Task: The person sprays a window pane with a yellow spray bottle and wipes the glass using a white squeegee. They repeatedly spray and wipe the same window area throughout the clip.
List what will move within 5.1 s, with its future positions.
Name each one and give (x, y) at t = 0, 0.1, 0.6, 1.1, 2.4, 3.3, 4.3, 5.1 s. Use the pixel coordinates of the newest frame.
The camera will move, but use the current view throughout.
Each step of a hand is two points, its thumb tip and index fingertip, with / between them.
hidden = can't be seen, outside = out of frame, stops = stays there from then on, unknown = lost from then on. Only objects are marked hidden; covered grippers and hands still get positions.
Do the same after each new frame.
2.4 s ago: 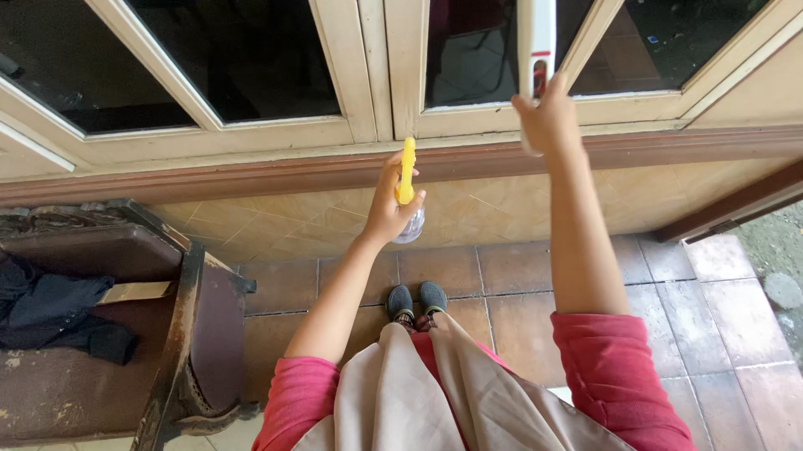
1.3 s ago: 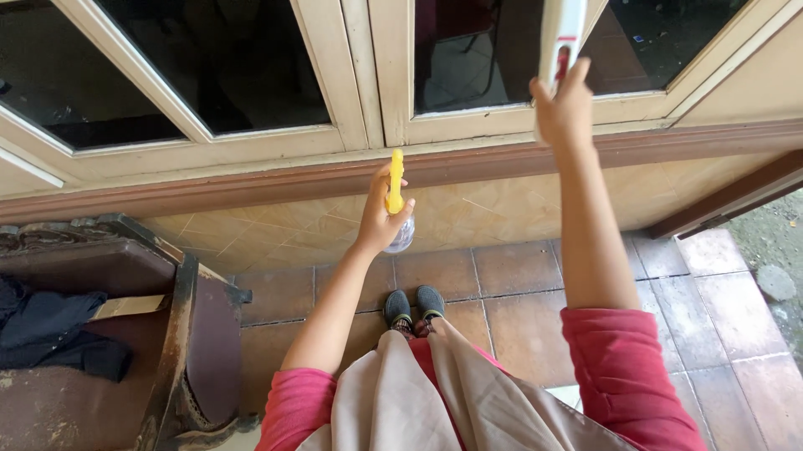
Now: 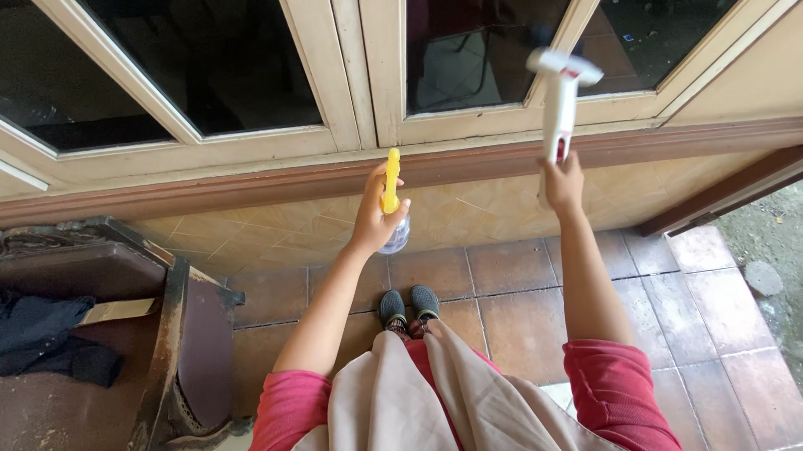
white squeegee with red accents: (560, 118) (590, 78) (537, 135) (530, 81) (499, 140) (510, 83) (491, 49) (462, 123)
left hand: (408, 201)/(394, 164) (409, 201)/(397, 168) (408, 205)/(399, 173) (411, 202)/(398, 168) (408, 206)/(398, 177) (409, 205)/(401, 185) (411, 204)/(398, 171) (408, 206)/(399, 180)
right hand: (534, 156)/(550, 156) (557, 119)/(572, 118) (519, 171)/(540, 171) (508, 129)/(533, 125) (489, 172)/(512, 176) (491, 118)/(517, 119) (476, 77)/(500, 80) (452, 160)/(475, 158)

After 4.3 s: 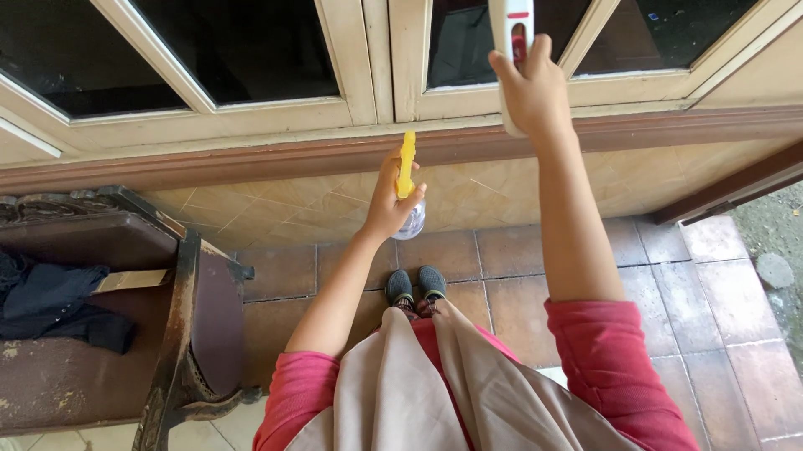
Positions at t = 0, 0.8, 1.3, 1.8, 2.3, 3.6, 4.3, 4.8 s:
white squeegee with red accents: (513, 25) (477, 106) (472, 126) (507, 25) (475, 121) (474, 106) (578, 21) (521, 113)
right hand: (496, 54)/(521, 58) (465, 144)/(488, 142) (459, 160)/(484, 161) (488, 58)/(513, 60) (466, 153)/(491, 155) (464, 143)/(486, 143) (552, 54)/(587, 56) (512, 146)/(535, 150)

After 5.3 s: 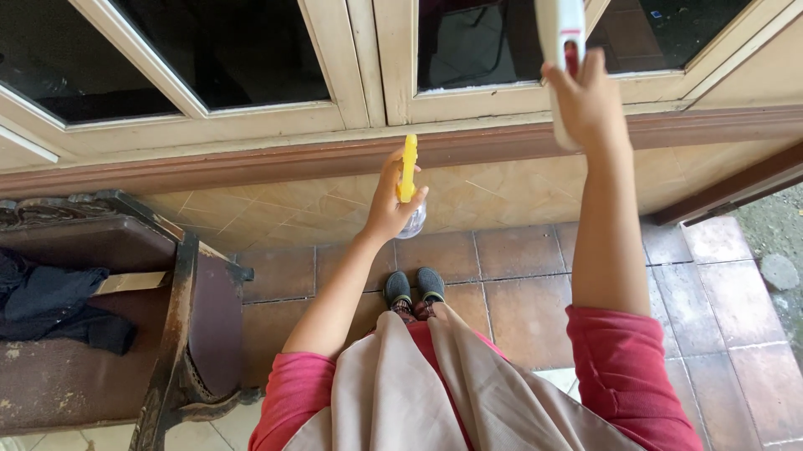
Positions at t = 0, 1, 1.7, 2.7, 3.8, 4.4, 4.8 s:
clear spray bottle with yellow trigger: (408, 199) (403, 198) (404, 203) (414, 180) (396, 194) stops
white squeegee with red accents: (562, 33) (517, 87) (475, 127) (557, 52) (516, 21) (478, 114) (567, 19)
left hand: (426, 187)/(413, 150) (422, 188)/(409, 152) (421, 183)/(417, 165) (429, 159)/(422, 126) (406, 183)/(391, 143) (401, 185)/(392, 141) (404, 184)/(392, 149)
right hand: (539, 66)/(567, 74) (520, 125)/(537, 121) (468, 163)/(491, 161) (534, 118)/(560, 79) (499, 64)/(536, 12) (468, 154)/(491, 124) (537, 77)/(585, 29)

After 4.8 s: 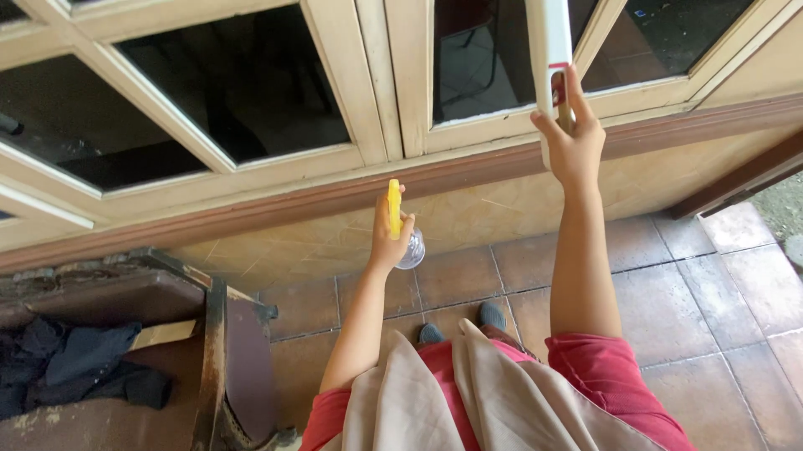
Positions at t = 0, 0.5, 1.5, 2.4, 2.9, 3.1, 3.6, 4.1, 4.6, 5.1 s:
clear spray bottle with yellow trigger: (400, 232) (397, 225) (445, 219) (452, 228) (451, 234) (452, 238) (440, 246) (418, 243) (350, 219) (323, 216)
white squeegee with red accents: (551, 53) (536, 87) (525, 163) (527, 126) (518, 143) (530, 80) (504, 172) (529, 96) (481, 123) (413, 131)
left hand: (411, 218)/(397, 186) (403, 207)/(384, 178) (454, 198)/(442, 175) (460, 207)/(447, 183) (461, 212)/(447, 188) (461, 217)/(447, 192) (445, 223)/(427, 200) (425, 226)/(408, 201) (358, 203)/(349, 174) (336, 198)/(325, 170)
right hand: (529, 107)/(569, 60) (515, 150)/(552, 110) (523, 205)/(525, 185) (517, 162)/(526, 132) (514, 180)/(521, 146) (518, 121)/(546, 55) (496, 197)/(511, 159) (506, 145)/(550, 90) (461, 161)/(490, 132) (401, 168)/(426, 159)

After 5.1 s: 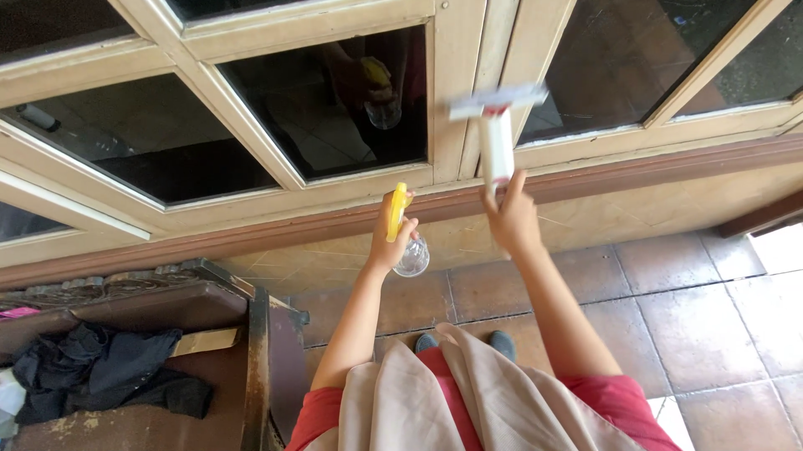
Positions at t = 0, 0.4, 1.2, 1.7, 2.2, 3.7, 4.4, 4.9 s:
clear spray bottle with yellow trigger: (403, 237) (428, 226) (423, 255) (414, 259) (408, 255) (463, 242) (443, 254) (353, 248)
white squeegee with red accents: (497, 153) (512, 203) (492, 184) (542, 102) (488, 200) (552, 130) (503, 215) (457, 222)
left hand: (415, 219)/(406, 192) (435, 209)/(446, 187) (434, 252)/(424, 212) (427, 250)/(414, 216) (428, 244)/(414, 210) (483, 229)/(463, 197) (460, 242)/(440, 215) (360, 221)/(353, 199)
right hand: (483, 190)/(508, 181) (496, 225)/(516, 228) (485, 217)/(506, 202) (520, 138)/(553, 117) (478, 227)/(499, 218) (533, 171)/(567, 146) (499, 243)/(519, 233) (443, 245)/(463, 234)

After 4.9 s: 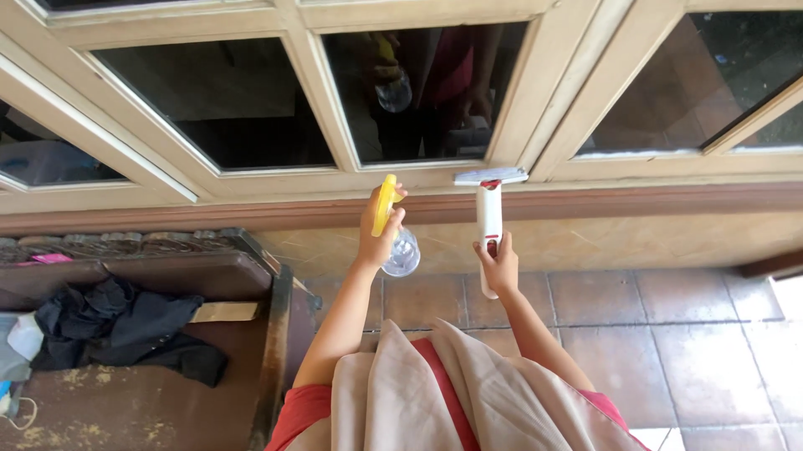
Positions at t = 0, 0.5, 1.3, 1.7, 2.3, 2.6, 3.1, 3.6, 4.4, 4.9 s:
clear spray bottle with yellow trigger: (391, 233) (349, 239) (342, 250) (346, 251) (359, 250) (363, 247) (361, 243) (346, 242) (358, 241) (331, 230)
white squeegee with red accents: (489, 222) (466, 186) (440, 183) (479, 97) (460, 166) (451, 192) (452, 170) (442, 140) (449, 116) (439, 184)
left hand: (402, 208)/(398, 186) (360, 216)/(368, 204) (358, 235)/(356, 209) (364, 237)/(360, 210) (376, 232)/(368, 207) (372, 243)/(358, 204) (371, 234)/(351, 212) (345, 213)/(337, 208) (363, 222)/(360, 217) (332, 216)/(324, 219)
right hand: (473, 242)/(494, 234) (444, 210)/(465, 203) (426, 206)/(448, 205) (452, 126)/(484, 119) (446, 194)/(471, 187) (438, 214)/(461, 213) (437, 215)/(460, 185) (430, 188)/(450, 165) (429, 167)/(458, 146) (429, 221)/(451, 212)

